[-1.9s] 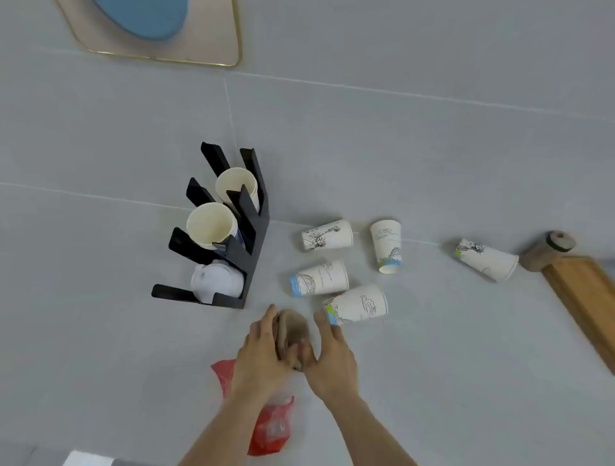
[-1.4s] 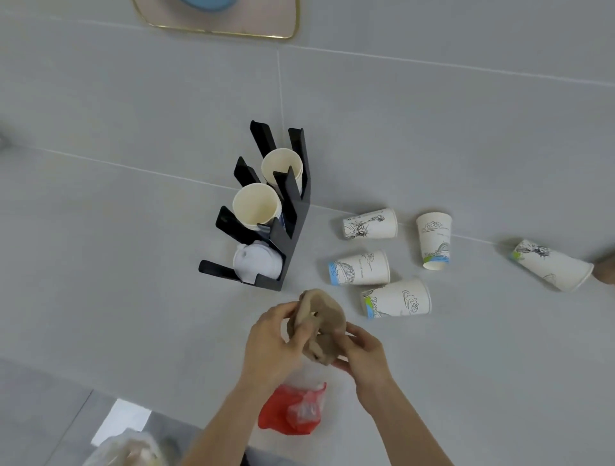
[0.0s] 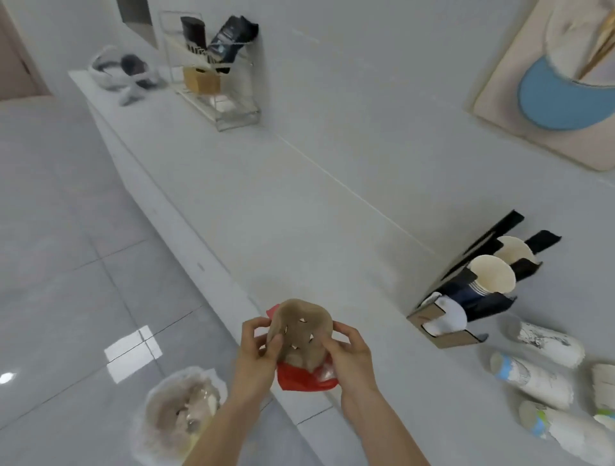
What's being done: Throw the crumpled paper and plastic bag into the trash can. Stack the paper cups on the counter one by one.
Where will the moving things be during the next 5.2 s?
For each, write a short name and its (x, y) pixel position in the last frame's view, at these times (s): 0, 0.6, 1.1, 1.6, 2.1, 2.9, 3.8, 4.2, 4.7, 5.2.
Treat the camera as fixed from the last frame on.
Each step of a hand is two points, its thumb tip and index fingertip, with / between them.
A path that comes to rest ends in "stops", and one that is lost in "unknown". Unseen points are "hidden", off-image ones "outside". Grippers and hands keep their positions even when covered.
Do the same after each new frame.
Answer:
crumpled brown paper: (302, 333) (141, 392) (116, 382) hidden hidden hidden hidden hidden hidden hidden
red plastic bag: (306, 377) (149, 432) (125, 399) hidden hidden hidden hidden hidden hidden hidden
white paper cup with green and blue base: (569, 431) (569, 431) (569, 431) (569, 431) (569, 431) (569, 431) (541, 406) (529, 398) (536, 401) (554, 406)
white paper cup with blue base: (533, 380) (533, 380) (533, 380) (533, 380) (533, 380) (533, 380) (533, 380) (533, 380) outside (590, 398)
left hand: (280, 334)/(274, 325) (123, 406)/(120, 395) (118, 362)/(94, 346) (224, 284)/(206, 246) (411, 297)/(398, 246) (614, 449)/outside (589, 445)/(574, 376) (572, 428)/(559, 370) (580, 431)/(565, 371) (612, 445)/(595, 362)
right hand: (317, 337)/(323, 328) (159, 375)/(176, 375) (165, 358)/(198, 328) (253, 298)/(282, 271) (436, 317)/(464, 295) outside outside (561, 378)/(563, 373) outside outside/(613, 406)

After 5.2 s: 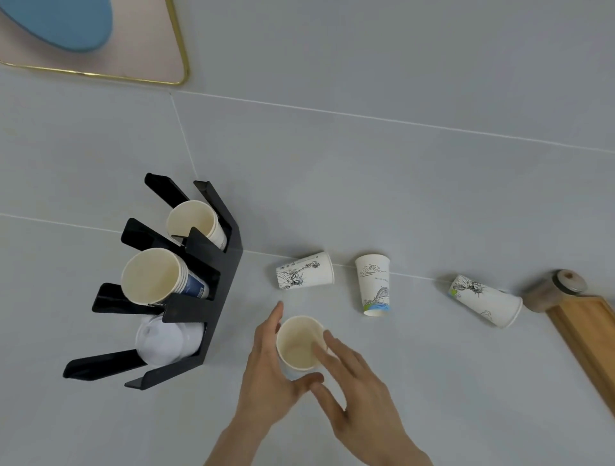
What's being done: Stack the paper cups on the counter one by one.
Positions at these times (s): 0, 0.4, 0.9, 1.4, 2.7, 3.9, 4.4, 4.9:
white paper cup with green and blue base: (299, 357) (305, 345) (308, 342) (312, 360) (352, 323) (293, 354) (292, 341) (293, 340)
white paper cup with blue base: (301, 343) (306, 336) (310, 332) hidden hidden hidden hidden hidden
white paper cup with blue and green print: (374, 283) (374, 283) (368, 293) (324, 320) (357, 312) hidden hidden hidden
white paper cup with black drawing and green spot: (485, 301) (485, 301) (485, 301) (485, 301) (486, 300) (296, 342) (294, 332) (295, 332)
left hand: (326, 382)/(283, 307) (323, 362)/(297, 309) (326, 357)/(301, 305) (332, 368)/(304, 312) (378, 340)/(353, 287) (321, 375)/(281, 310) (314, 364)/(283, 307) (314, 365)/(281, 307)
right hand: (314, 384)/(312, 343) (369, 311)/(372, 298) (358, 304)/(379, 301) (315, 372)/(334, 319) (497, 318)/(504, 323) (311, 346)/(313, 319) (340, 283)/(347, 275) (329, 282)/(327, 289)

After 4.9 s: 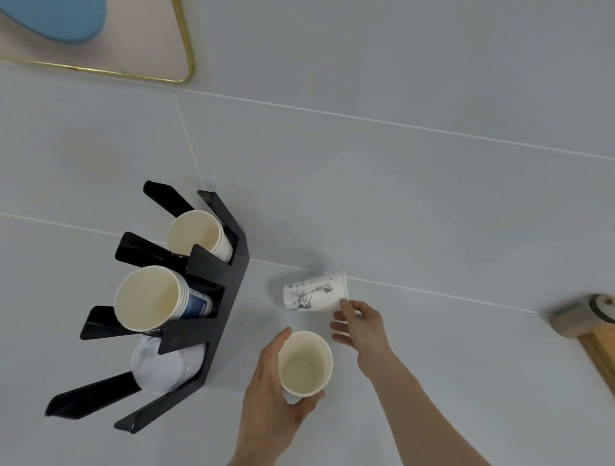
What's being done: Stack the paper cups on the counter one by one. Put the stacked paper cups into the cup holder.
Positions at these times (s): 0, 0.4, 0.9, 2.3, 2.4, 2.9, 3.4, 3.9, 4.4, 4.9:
white paper cup with green and blue base: (303, 373) (304, 387) (308, 398) (283, 363) (270, 332) (86, 162) (101, 211) (166, 252) (158, 245) hidden
white paper cup with black drawing and green spot: (306, 363) (307, 381) hidden hidden hidden hidden hidden hidden hidden hidden
white paper cup with black drawing: (316, 293) (331, 331) (310, 369) (287, 307) (274, 268) (96, 48) (113, 156) (177, 227) (168, 218) (175, 229)
left hand: (325, 401)/(291, 336) (328, 402)/(291, 336) (285, 355)/(282, 338) (250, 300)/(247, 285) (232, 257)/(231, 244) (21, 13)/(59, 44) (73, 141)/(85, 142) (152, 218)/(154, 212) (140, 207)/(145, 205) (149, 218)/(152, 216)
right hand: (343, 302)/(340, 308) (374, 349)/(373, 353) (341, 357)/(347, 329) (328, 295)/(317, 290) (319, 253)/(307, 250) (167, 29)/(169, 48) (154, 147)/(160, 152) (208, 233)/(207, 233) (199, 226)/(197, 223) (204, 233)/(205, 232)

